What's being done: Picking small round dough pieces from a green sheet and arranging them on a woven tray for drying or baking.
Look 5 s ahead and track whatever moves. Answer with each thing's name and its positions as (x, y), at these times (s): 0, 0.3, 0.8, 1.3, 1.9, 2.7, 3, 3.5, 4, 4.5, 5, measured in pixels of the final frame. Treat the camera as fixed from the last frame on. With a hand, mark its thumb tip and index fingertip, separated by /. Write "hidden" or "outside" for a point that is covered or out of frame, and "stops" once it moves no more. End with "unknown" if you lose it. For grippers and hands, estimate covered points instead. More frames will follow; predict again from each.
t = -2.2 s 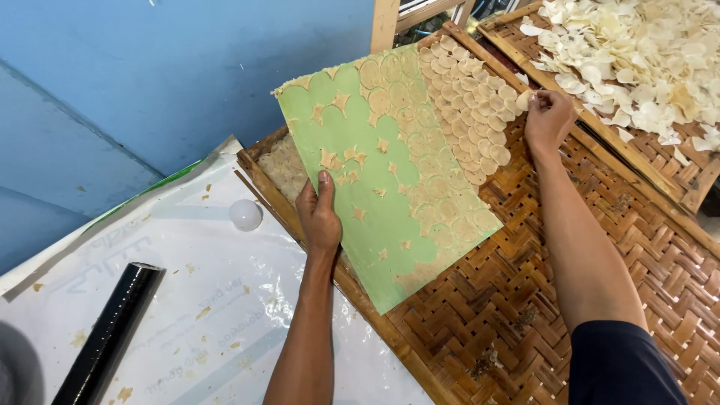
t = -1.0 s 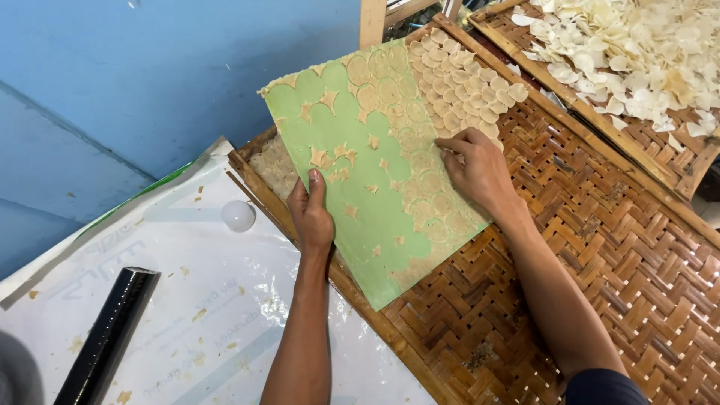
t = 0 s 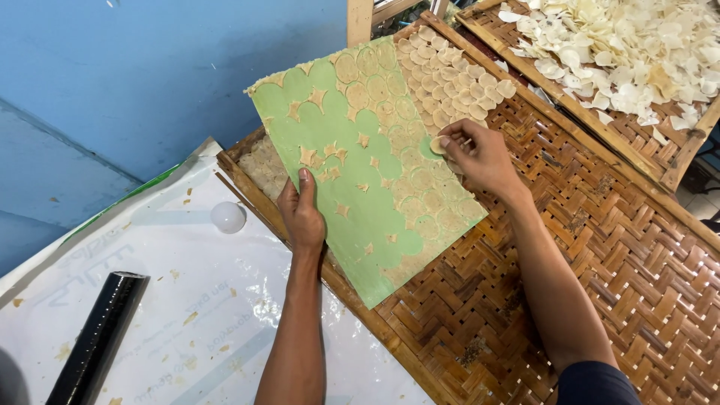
round dough piece: (439, 145) (500, 113) (494, 120) (493, 120) (490, 122) (490, 122) (490, 122) (490, 122) hidden hidden hidden
round dough piece: hidden hidden hidden (421, 160) (418, 158) (418, 157) (420, 149) (495, 134) (501, 110) stops
right hand: (441, 146)/(443, 139) (505, 109)/(506, 104) (492, 121)/(493, 113) (467, 131)/(468, 115) (420, 165)/(423, 158) (420, 166)/(418, 159) (433, 148)/(430, 142) (504, 132)/(503, 129) (504, 109)/(505, 104) (509, 110)/(518, 101) (426, 177)/(420, 171)

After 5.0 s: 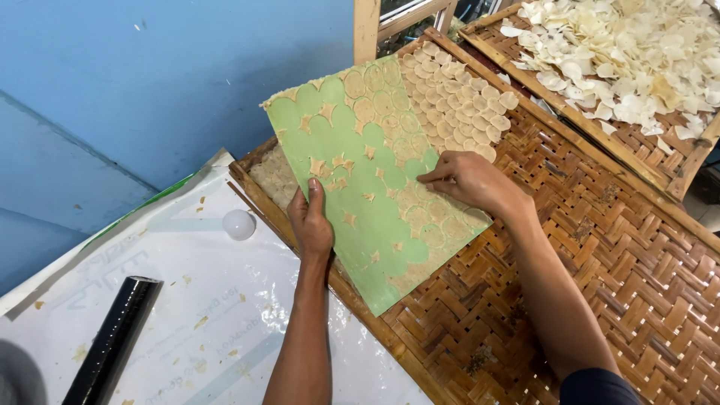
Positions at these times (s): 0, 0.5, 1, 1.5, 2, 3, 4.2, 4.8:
round dough piece: (428, 189) (431, 185) (434, 184) (473, 157) (513, 114) stops
round dough piece: hidden hidden hidden (410, 196) (409, 198) (406, 196) (409, 202) (498, 136)
right hand: (431, 187)/(424, 181) (432, 189)/(434, 180) (436, 186)/(433, 184) (479, 152)/(477, 149) (518, 113)/(519, 108) (421, 188)/(413, 180) (422, 198)/(418, 197) (503, 136)/(502, 131)

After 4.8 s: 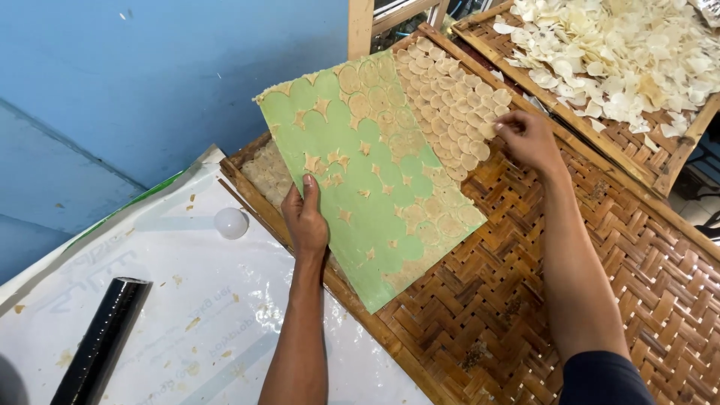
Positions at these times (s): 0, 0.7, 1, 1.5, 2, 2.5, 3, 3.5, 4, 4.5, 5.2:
round dough piece: (492, 130) (520, 103) stops
round dough piece: hidden (441, 179) (437, 179) (440, 179) (443, 173) (441, 172) (445, 177) (485, 144) stops
right hand: (495, 130)/(494, 126) (527, 107)/(535, 88) (500, 119)/(504, 111) (449, 177)/(441, 171) (448, 175)/(446, 165) (445, 175)/(443, 168) (454, 176)/(450, 171) (490, 143)/(494, 138) (495, 142)/(496, 136) (469, 160)/(462, 152) (441, 202)/(438, 192)

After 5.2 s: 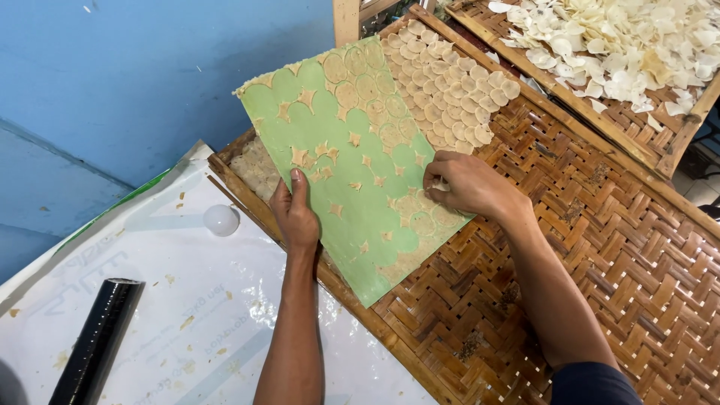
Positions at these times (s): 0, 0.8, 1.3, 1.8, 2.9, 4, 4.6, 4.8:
round dough piece: (436, 187) (437, 189) (490, 129) stops
round dough piece: hidden hidden (445, 187) (444, 185) (444, 178) (508, 117) hidden hidden
round dough piece: hidden hidden hidden hidden hidden hidden (414, 167) (378, 176)
right hand: (433, 195)/(430, 185) (451, 181)/(443, 179) (496, 131)/(497, 124) (501, 119)/(500, 114) (446, 181)/(446, 173) (517, 118)/(515, 112) (414, 171)/(412, 165) (387, 172)/(382, 165)

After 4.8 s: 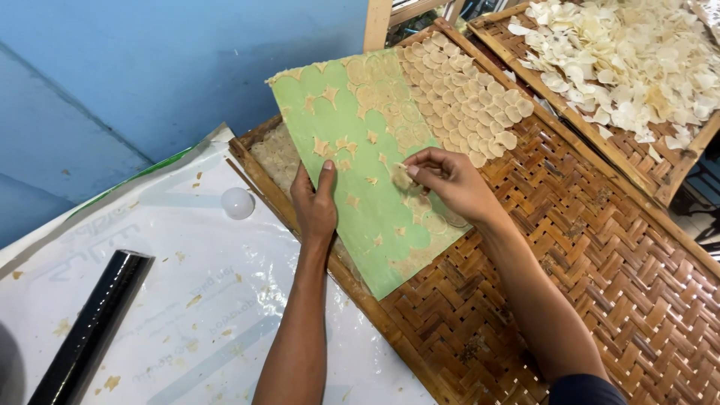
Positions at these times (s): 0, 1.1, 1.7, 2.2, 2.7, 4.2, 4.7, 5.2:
round dough piece: (402, 177) (492, 140) (518, 125) (519, 127) (519, 127) hidden hidden hidden
round dough piece: hidden (481, 204) (487, 203) (483, 204) (481, 205) (528, 120) stops
right hand: (410, 173)/(405, 167) (488, 142)/(485, 135) (526, 127)/(525, 119) (510, 142)/(537, 120) (484, 209)/(481, 204) (535, 117)/(535, 114) (524, 126)/(541, 106) (445, 228)/(444, 222)

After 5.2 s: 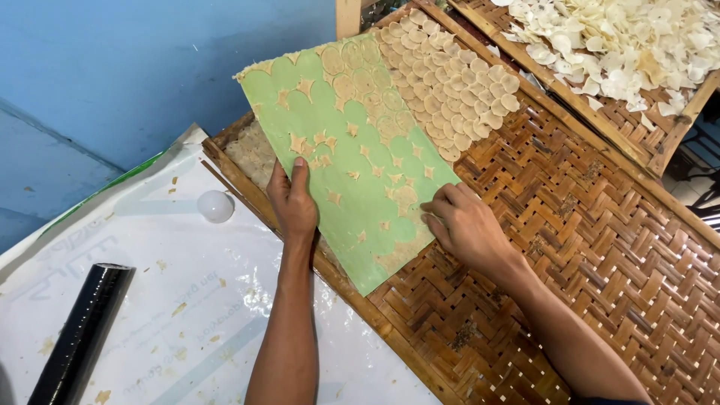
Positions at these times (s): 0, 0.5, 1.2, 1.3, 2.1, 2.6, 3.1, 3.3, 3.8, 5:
green sheet: (353, 158) (357, 158) (358, 159) (358, 158) (359, 161) (292, 166) (210, 384) outside outside outside
round dough piece: (425, 215) (429, 214) (537, 96) (534, 92) (329, 355) stops
round dough piece: hidden hidden hidden hidden hidden hidden hidden hidden (270, 348) (371, 340)
left hand: (300, 160)/(307, 151) (300, 160)/(307, 151) (301, 161)/(307, 150) (301, 160)/(307, 150) (305, 160)/(312, 153) (218, 176)/(223, 169) outside/(100, 390) outside outside outside
right hand: (428, 217)/(427, 210) (432, 215)/(431, 209) (522, 98)/(524, 92) (522, 94)/(524, 88) (535, 88)/(532, 80) (462, 174)/(463, 166) (359, 351)/(351, 323) (347, 370)/(341, 341) (283, 364)/(276, 342) (377, 337)/(375, 328)

